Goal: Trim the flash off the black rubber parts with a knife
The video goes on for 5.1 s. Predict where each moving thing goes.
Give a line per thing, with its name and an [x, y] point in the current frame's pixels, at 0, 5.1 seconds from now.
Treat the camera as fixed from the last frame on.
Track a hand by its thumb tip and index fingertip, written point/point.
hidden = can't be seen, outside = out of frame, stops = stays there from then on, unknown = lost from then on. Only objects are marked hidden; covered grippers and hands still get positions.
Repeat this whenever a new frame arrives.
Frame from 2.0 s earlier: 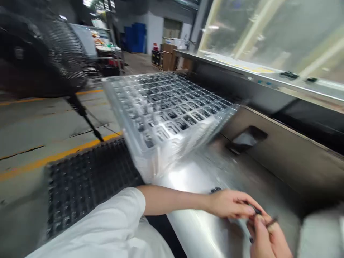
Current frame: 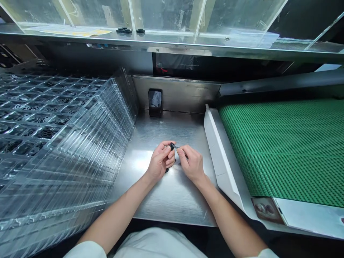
small trimming knife with pale handle: [179, 148] [174, 158]
left hand: [172, 147]/[174, 144] [26, 34]/[48, 30]
right hand: [179, 150]/[179, 156] [171, 159]/[168, 158]

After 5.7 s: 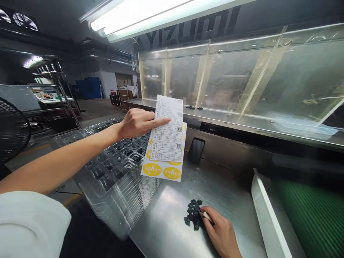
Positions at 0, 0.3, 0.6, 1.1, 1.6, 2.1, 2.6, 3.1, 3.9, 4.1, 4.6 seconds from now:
printed label and yellow sticker sheets: [166, 139] [165, 142] [164, 141] [163, 140] [162, 137] [161, 132] [162, 130] [161, 128] [161, 125] [161, 124] [160, 120]
left hand: [157, 125]/[169, 120] [155, 130]/[168, 127] [156, 132]/[169, 128] [155, 128]/[166, 125] [155, 127]/[166, 122] [152, 122]/[163, 117] [153, 117]/[165, 114] [153, 117]/[163, 111] [151, 112]/[163, 107] [150, 111]/[162, 108] [150, 109]/[161, 105]

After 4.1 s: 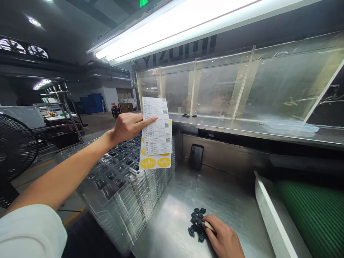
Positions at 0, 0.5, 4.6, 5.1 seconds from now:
printed label and yellow sticker sheets: [156, 133] [156, 130] [162, 117] [162, 117]
left hand: [147, 123]/[156, 119] [147, 120]/[156, 116] [91, 139]/[95, 136] unknown

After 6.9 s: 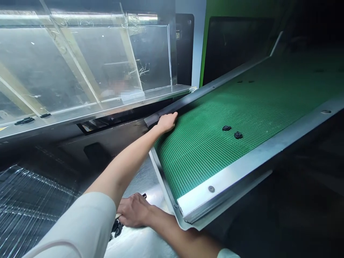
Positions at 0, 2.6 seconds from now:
small trimming knife with pale handle: [119, 216] [126, 187]
left hand: [176, 120]/[177, 119] [98, 199]/[114, 203]
right hand: [118, 218]/[119, 215] [116, 191]/[118, 188]

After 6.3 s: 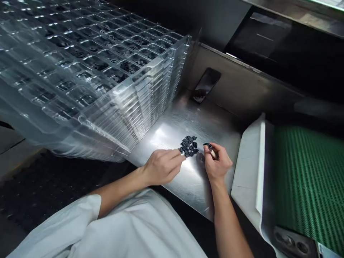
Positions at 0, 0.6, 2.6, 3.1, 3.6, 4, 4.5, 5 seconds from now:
small trimming knife with pale handle: [212, 153] [213, 153] [224, 141] [222, 145] [221, 145] [215, 139] stops
small black rubber part: [207, 145] [208, 144] [215, 137] [214, 138] [214, 137] [211, 131] stops
left hand: [179, 162]/[183, 163] [195, 143]/[194, 141] [218, 139]/[224, 133] [217, 136]/[221, 136] [218, 135]/[219, 135] [214, 132]/[215, 130] stops
right hand: [206, 147]/[208, 145] [208, 146]/[208, 144] [216, 138]/[214, 140] [216, 139]/[209, 147] [217, 138]/[210, 142] [215, 138]/[209, 141] [216, 139]/[211, 143] [216, 139]/[211, 143]

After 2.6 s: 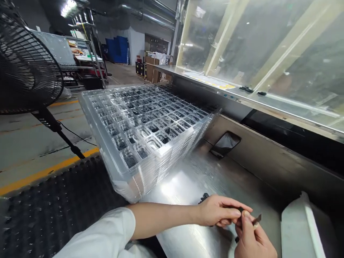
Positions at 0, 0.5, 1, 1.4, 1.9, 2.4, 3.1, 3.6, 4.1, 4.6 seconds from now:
small trimming knife with pale handle: [254, 223] [252, 228] [251, 228] [241, 215] [242, 217] [241, 217] [244, 217] [250, 225] [235, 223] hidden
small black rubber part: [240, 212] [239, 213] [240, 211] [236, 203] [237, 204] [237, 205] [237, 204] [238, 210] [222, 200] [223, 196]
left hand: [245, 218]/[252, 210] [243, 213]/[248, 213] [244, 212]/[245, 211] [239, 205]/[240, 202] [241, 206]/[241, 203] [240, 205]/[241, 203] [240, 206]/[243, 204] [244, 214]/[245, 215] [228, 195]/[226, 197] [226, 195]/[225, 194]
right hand: [241, 213]/[239, 215] [243, 215]/[233, 223] [244, 215]/[234, 217] [241, 214]/[233, 215] [242, 215]/[235, 219] [242, 216]/[236, 220] [244, 217]/[237, 217] [241, 215]/[238, 226] [228, 212]/[229, 207] unknown

